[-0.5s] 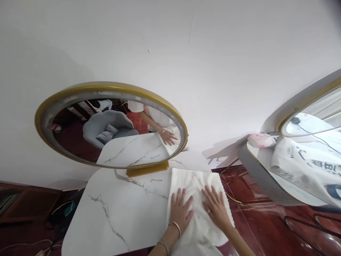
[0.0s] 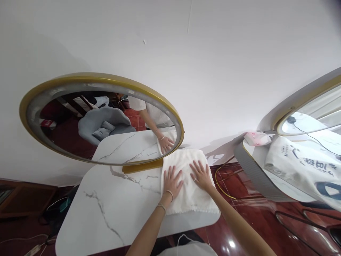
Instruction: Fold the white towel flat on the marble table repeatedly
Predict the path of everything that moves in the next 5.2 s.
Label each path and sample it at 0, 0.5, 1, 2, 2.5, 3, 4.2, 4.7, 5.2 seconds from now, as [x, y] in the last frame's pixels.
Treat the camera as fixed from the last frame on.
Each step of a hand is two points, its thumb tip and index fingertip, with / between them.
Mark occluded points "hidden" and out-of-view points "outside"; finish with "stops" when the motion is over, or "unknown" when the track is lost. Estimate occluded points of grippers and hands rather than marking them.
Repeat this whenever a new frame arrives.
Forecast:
white towel: [188, 181] [196, 199] [195, 201] [139, 211] [159, 209] [117, 220] [112, 184] [105, 207] [111, 194]
left hand: [182, 181]/[182, 170] [190, 199]/[191, 187] [192, 208]/[193, 193] [129, 211]/[132, 201] [156, 217]/[154, 197] [114, 223]/[113, 208] [103, 175]/[104, 166] [99, 196]/[99, 186] [107, 173]/[108, 165]
right hand: [193, 173]/[190, 164] [210, 199]/[200, 187] [198, 201]/[200, 186] [140, 193]/[145, 182] [162, 191]/[167, 180] [120, 208]/[123, 195] [112, 172]/[112, 164] [102, 197]/[97, 188] [110, 174]/[112, 165]

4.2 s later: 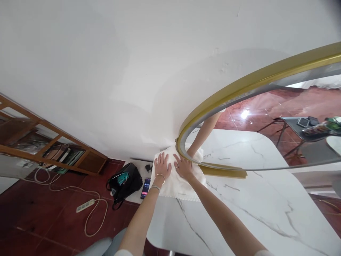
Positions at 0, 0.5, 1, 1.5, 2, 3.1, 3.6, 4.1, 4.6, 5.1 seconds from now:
white towel: [177, 176] [175, 198] [177, 186] [175, 217] [177, 217] [191, 219] [204, 207] [201, 222] [200, 218] [201, 219]
left hand: [169, 164]/[168, 154] [165, 183]/[164, 173] [171, 162]/[171, 153] [163, 202]/[162, 189] [163, 209]/[164, 196] [177, 208]/[176, 194] [192, 194]/[192, 182] [184, 206]/[183, 194] [181, 204]/[181, 194] [181, 204]/[181, 193]
right hand: [176, 163]/[175, 154] [172, 187]/[168, 176] [175, 164]/[176, 155] [169, 201]/[166, 187] [175, 240]/[173, 214] [192, 253]/[185, 223] [204, 222]/[200, 199] [225, 195]/[224, 189] [221, 181]/[222, 180] [221, 182]/[221, 183]

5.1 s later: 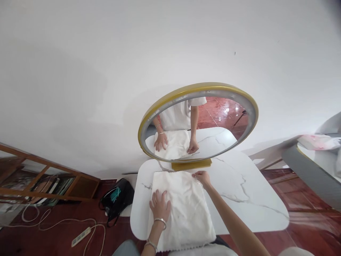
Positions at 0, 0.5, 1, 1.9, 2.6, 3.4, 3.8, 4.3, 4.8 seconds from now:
white towel: [181, 209] [180, 209] [179, 209] [202, 164] [203, 122] [203, 114] [222, 114] [200, 111] [219, 116]
left hand: [165, 201]/[165, 193] [160, 186]/[159, 181] [160, 177]/[157, 175] [165, 157]/[166, 157] [183, 117]/[191, 105] [192, 99]/[188, 87] [240, 96]/[246, 88] [179, 93]/[174, 87] [241, 94]/[238, 87]
right hand: [193, 175]/[194, 175] [193, 175]/[196, 175] [194, 172]/[198, 172] [248, 149]/[253, 145] [223, 120]/[225, 117] [200, 108]/[213, 87] [244, 109]/[253, 98] [199, 97]/[192, 90] [247, 105]/[250, 97]

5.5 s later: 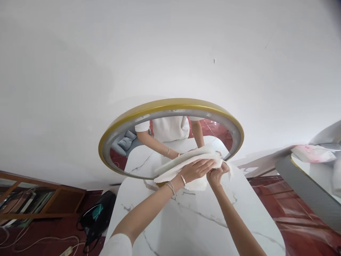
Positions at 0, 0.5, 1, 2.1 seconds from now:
white towel: [191, 169] [191, 176] [215, 133] [199, 178]
left hand: [206, 169]/[215, 165] [206, 176]/[212, 176] [221, 129]/[228, 123] [182, 179]/[189, 176]
right hand: [211, 164]/[213, 164] [212, 173]/[211, 171] unknown

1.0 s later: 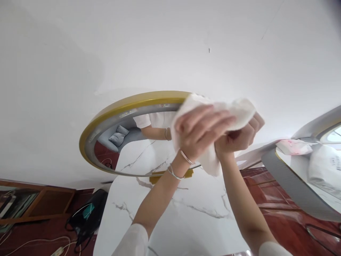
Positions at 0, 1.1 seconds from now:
white towel: [208, 129] [191, 173]
left hand: [214, 125]/[221, 119] [175, 175]/[181, 172]

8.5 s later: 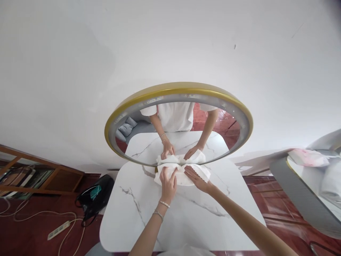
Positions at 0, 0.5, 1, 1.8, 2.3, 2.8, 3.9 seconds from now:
white towel: [182, 174] [187, 177] [187, 176] [186, 176] [185, 175] [186, 181] [257, 212]
left hand: [175, 177]/[177, 169] [172, 175]/[169, 168] [173, 174]/[173, 171] [170, 173]/[172, 172] [169, 173]/[171, 173] [161, 173]/[164, 174] [209, 191]/[207, 191]
right hand: [192, 177]/[184, 173] [205, 178]/[214, 171] [212, 178]/[210, 176] [213, 171]/[212, 170] [211, 169]/[211, 170] [220, 171]/[222, 172] [317, 194]/[305, 188]

